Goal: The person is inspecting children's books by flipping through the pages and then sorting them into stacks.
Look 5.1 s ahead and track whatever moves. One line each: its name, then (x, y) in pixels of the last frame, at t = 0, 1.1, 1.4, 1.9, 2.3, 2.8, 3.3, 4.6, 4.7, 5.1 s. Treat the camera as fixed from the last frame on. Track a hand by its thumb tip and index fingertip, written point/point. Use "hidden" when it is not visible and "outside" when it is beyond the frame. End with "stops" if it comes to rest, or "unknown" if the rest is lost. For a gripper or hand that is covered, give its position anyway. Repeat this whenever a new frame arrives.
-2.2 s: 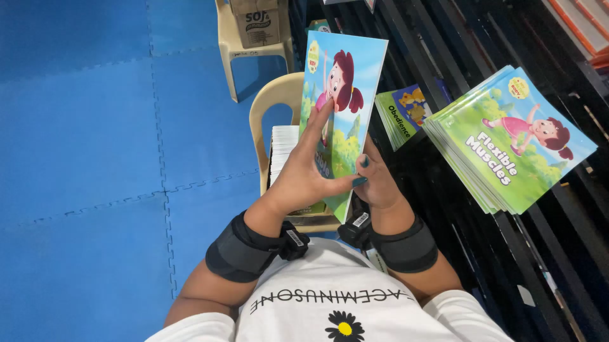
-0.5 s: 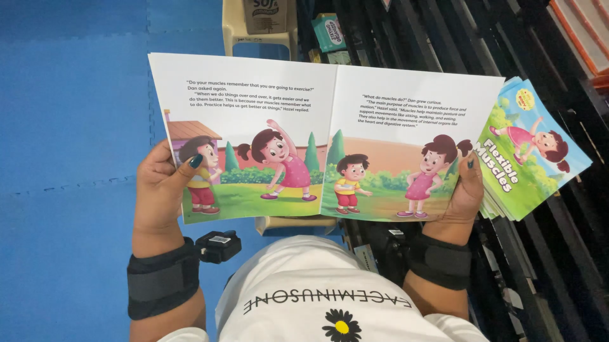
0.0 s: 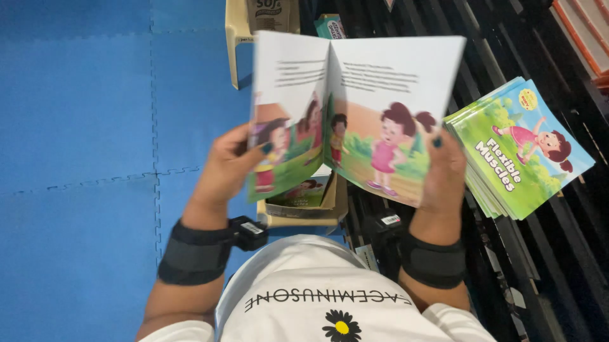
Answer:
Flexible Muscles picture book: (333, 114) (355, 113) (359, 112) (342, 103) (335, 126) (337, 140) (338, 136) (301, 178) (302, 177) (292, 178)
left hand: (266, 147)/(273, 125) (354, 170)/(355, 115) (353, 169)/(353, 115) (253, 134)/(254, 99) (209, 150)/(208, 121) (215, 158)/(216, 129) (233, 153)/(236, 126) (271, 178)/(267, 172) (273, 179)/(269, 174) (275, 177)/(272, 172)
right hand: (426, 138)/(421, 121) (363, 143)/(362, 118) (372, 142)/(365, 124) (453, 137)/(445, 124) (463, 146)/(457, 139) (461, 159)/(454, 148) (458, 161)/(455, 151) (332, 172)/(314, 164) (333, 171)/(315, 164) (318, 172)/(307, 168)

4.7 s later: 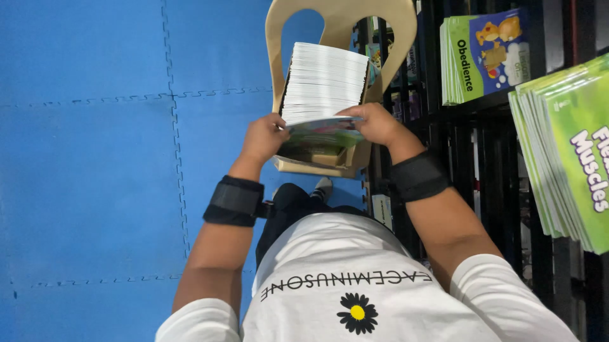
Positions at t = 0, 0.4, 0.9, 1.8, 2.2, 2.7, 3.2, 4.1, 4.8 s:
Flexible Muscles picture book: (321, 133) (308, 130) (315, 134) (329, 155) (337, 167) stops
Flexible Muscles picture book: (587, 152) (587, 152) (587, 152) outside (526, 94) (435, 93) (443, 98) (453, 116) (446, 110)
left hand: (288, 134)/(283, 127) (289, 127)/(286, 121) (293, 130)/(290, 129) (482, 87)/(486, 67) (384, 115)/(390, 94) (416, 156)/(405, 77) (412, 147)/(400, 68) (424, 164)/(423, 95) (412, 165)/(421, 100)
right hand: (357, 126)/(336, 116) (339, 124)/(326, 119) (335, 146)/(327, 128) (440, 182)/(441, 157) (576, 161)/(531, 123) (425, 142)/(419, 70) (407, 180)/(412, 85) (415, 198)/(425, 98) (416, 188)/(419, 103)

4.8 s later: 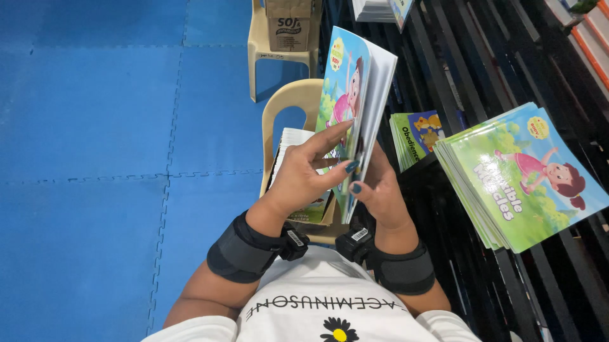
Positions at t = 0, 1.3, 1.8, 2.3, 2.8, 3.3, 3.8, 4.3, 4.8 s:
Flexible Muscles picture book: (355, 114) (335, 142) (334, 143) (328, 132) (334, 132) (340, 132) (334, 123) (331, 138) (329, 141)
left hand: (349, 166)/(350, 120) (205, 145)/(209, 127) (204, 147)/(207, 129) (249, 142)/(252, 120) (334, 152)/(331, 126) (325, 148)/(330, 128) (218, 137)/(221, 121) (207, 147)/(210, 131) (208, 151)/(209, 135)
right hand: (354, 185)/(358, 133) (449, 167)/(449, 141) (446, 171)/(443, 136) (410, 166)/(403, 140) (323, 174)/(338, 130) (344, 170)/(353, 133) (447, 159)/(451, 132) (441, 169)/(444, 140) (439, 169)/(441, 143)

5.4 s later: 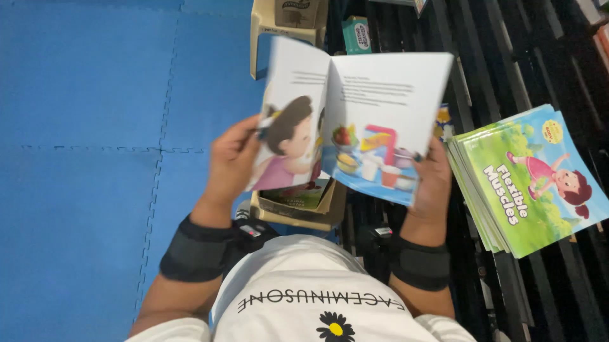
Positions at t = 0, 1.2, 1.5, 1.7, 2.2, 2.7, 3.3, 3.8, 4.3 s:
Flexible Muscles picture book: (328, 123) (319, 169) (319, 164) (319, 169) (326, 170) hidden hidden hidden hidden
Flexible Muscles picture book: (535, 181) (535, 181) (535, 181) (535, 181) (535, 181) (480, 176) (363, 123) (339, 109) (354, 110)
left hand: (261, 134)/(265, 115) (290, 169)/(299, 167) (289, 163)/(290, 165) (293, 170)/(295, 167) (308, 174)/(304, 166) (403, 164)/(411, 161) (320, 131)/(309, 86) (343, 147)/(338, 90) (347, 142)/(354, 102)
right hand: (413, 160)/(417, 130) (349, 161)/(346, 158) (338, 166)/(334, 161) (332, 176)/(333, 167) (453, 174)/(462, 160) (451, 217)/(454, 205) (448, 156)/(401, 131) (349, 153)/(344, 100) (353, 162)/(363, 98)

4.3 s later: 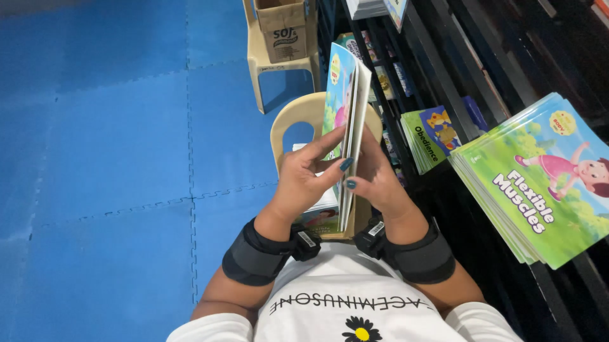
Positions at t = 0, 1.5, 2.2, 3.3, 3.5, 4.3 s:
Flexible Muscles picture book: (347, 128) (350, 158) (353, 155) (354, 138) (358, 139) (343, 153)
left hand: (343, 164)/(342, 125) (235, 162)/(198, 120) (238, 161)/(229, 135) (346, 162)/(344, 125) (342, 161)/(341, 126) (216, 153)/(213, 133)
right hand: (351, 184)/(351, 119) (490, 174)/(468, 147) (490, 172)/(470, 146) (343, 177)/(351, 118) (356, 169)/(358, 124) (470, 153)/(449, 128)

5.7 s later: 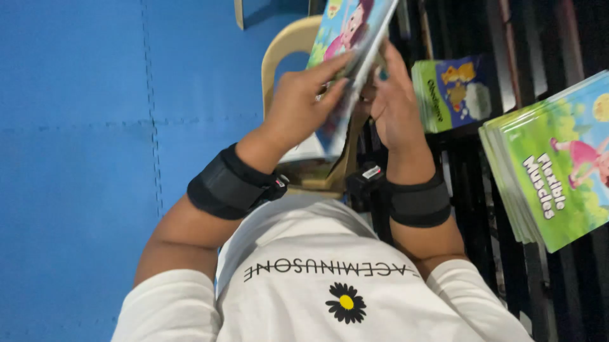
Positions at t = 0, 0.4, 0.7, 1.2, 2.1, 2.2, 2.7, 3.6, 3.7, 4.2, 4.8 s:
Flexible Muscles picture book: (347, 62) (338, 108) (320, 146) (304, 138) (306, 143) (306, 146) (308, 163) (316, 153) (315, 148) (314, 150) (338, 152)
bunch of thin books with white page edges: hidden hidden (313, 139) (313, 139) (308, 142) (306, 144) (309, 161) (312, 150) (313, 144) (314, 145) (339, 145)
left hand: (341, 81)/(347, 50) (309, 105)/(301, 63) (277, 138)/(284, 132) (262, 140)/(268, 138) (282, 155)/(284, 138) (285, 156)/(286, 139) (290, 156)/(294, 151) (290, 158)/(284, 127) (290, 159)/(283, 126) (290, 166)/(288, 125) (304, 161)/(307, 123)
right hand: (379, 78)/(375, 37) (370, 119)/(365, 103) (348, 153)/(344, 147) (329, 141)/(329, 136) (326, 157)/(319, 136) (324, 159)/(320, 137) (323, 174)/(320, 154) (329, 159)/(328, 146) (325, 159)/(327, 142) (313, 155)/(317, 148) (362, 141)/(365, 128)

